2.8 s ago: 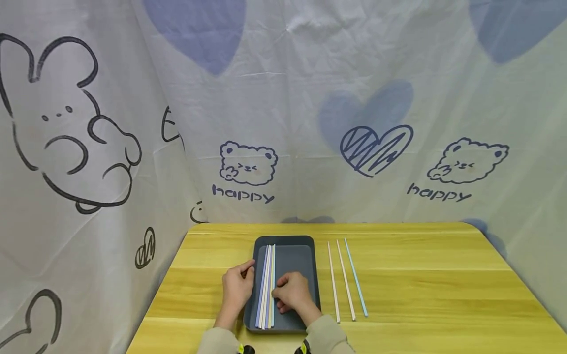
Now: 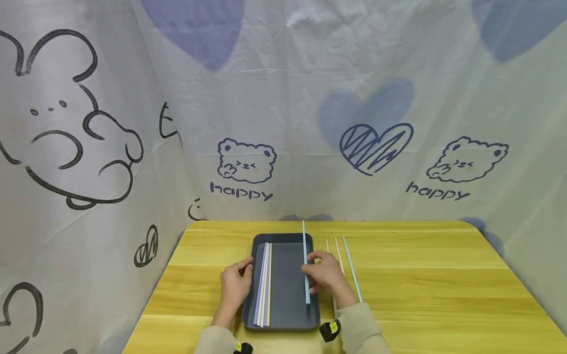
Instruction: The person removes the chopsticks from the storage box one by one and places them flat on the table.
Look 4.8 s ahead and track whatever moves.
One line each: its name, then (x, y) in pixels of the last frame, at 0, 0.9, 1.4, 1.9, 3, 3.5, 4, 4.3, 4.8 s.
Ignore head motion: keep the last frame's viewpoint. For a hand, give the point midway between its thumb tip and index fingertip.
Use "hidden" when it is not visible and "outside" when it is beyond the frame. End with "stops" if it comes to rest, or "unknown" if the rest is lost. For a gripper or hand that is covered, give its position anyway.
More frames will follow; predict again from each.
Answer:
light blue chopstick: (306, 263) (331, 262) (346, 264) (359, 269) (361, 273) stops
right hand: (302, 261) (326, 261) (341, 263) (353, 267) (357, 272) (357, 271) (348, 259) (317, 256) (288, 264)

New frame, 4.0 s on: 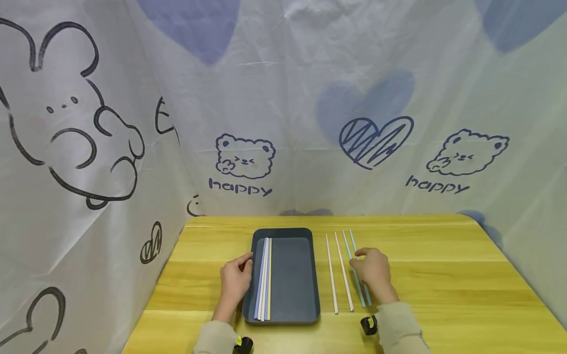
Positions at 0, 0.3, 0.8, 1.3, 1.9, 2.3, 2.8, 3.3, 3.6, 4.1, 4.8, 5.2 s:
yellow chopstick: (270, 278) (270, 278) (270, 278) (270, 278) (270, 278) (270, 279) (278, 277) (281, 279) (283, 282) (286, 276) (301, 264) (316, 260)
right hand: (348, 254) (317, 251) (288, 260) (276, 271) (270, 276) (269, 276) (278, 276) (279, 278) (280, 280) (284, 273) (296, 260) (312, 256)

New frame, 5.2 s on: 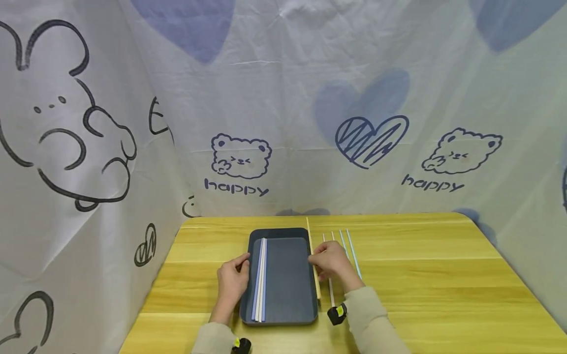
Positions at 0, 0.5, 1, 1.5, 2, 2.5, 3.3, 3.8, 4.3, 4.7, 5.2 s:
yellow chopstick: (313, 258) (342, 260) (360, 267) (369, 266) (370, 268) (357, 260) stops
right hand: (309, 255) (337, 257) (351, 261) (359, 263) (361, 263) (347, 258) (288, 261) (270, 273) (263, 283) (264, 282) (269, 281)

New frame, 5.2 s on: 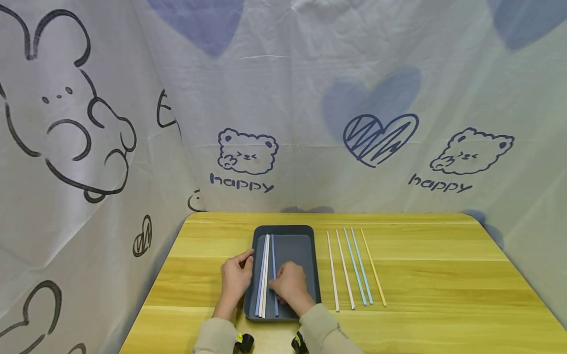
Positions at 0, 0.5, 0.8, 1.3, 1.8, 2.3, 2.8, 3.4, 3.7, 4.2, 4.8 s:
purple chopstick: (275, 274) (279, 275) (280, 270) (310, 257) (339, 256) (364, 260) (380, 264) (386, 268) stops
right hand: (273, 278) (275, 278) (278, 271) (306, 256) (336, 255) (359, 259) (374, 264) (379, 268) (379, 267) (363, 255) (321, 250)

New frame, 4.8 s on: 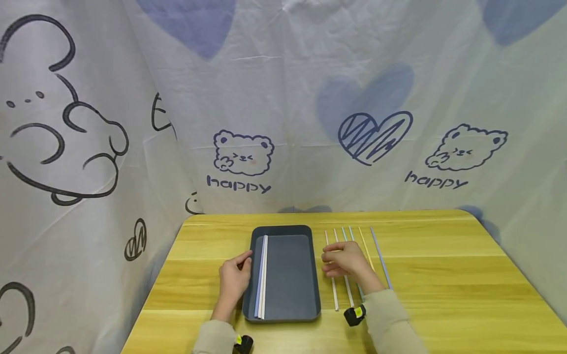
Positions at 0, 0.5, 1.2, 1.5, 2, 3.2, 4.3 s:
white chopstick: (265, 276) (265, 276) (265, 276) (265, 276) (265, 276) (277, 274) (310, 246)
right hand: (319, 249) (293, 255) (270, 274) (267, 277) (265, 280) (274, 280) (306, 248)

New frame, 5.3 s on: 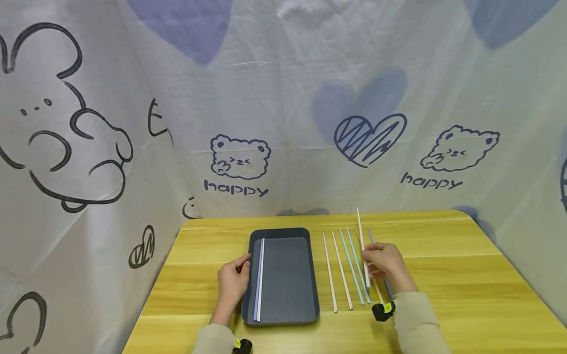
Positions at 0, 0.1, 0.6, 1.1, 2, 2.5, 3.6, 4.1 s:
white chopstick: (363, 249) (366, 249) (384, 252) (390, 259) (393, 263) stops
right hand: (357, 249) (360, 249) (377, 253) (384, 258) (388, 265) (387, 266) (341, 246) (302, 251)

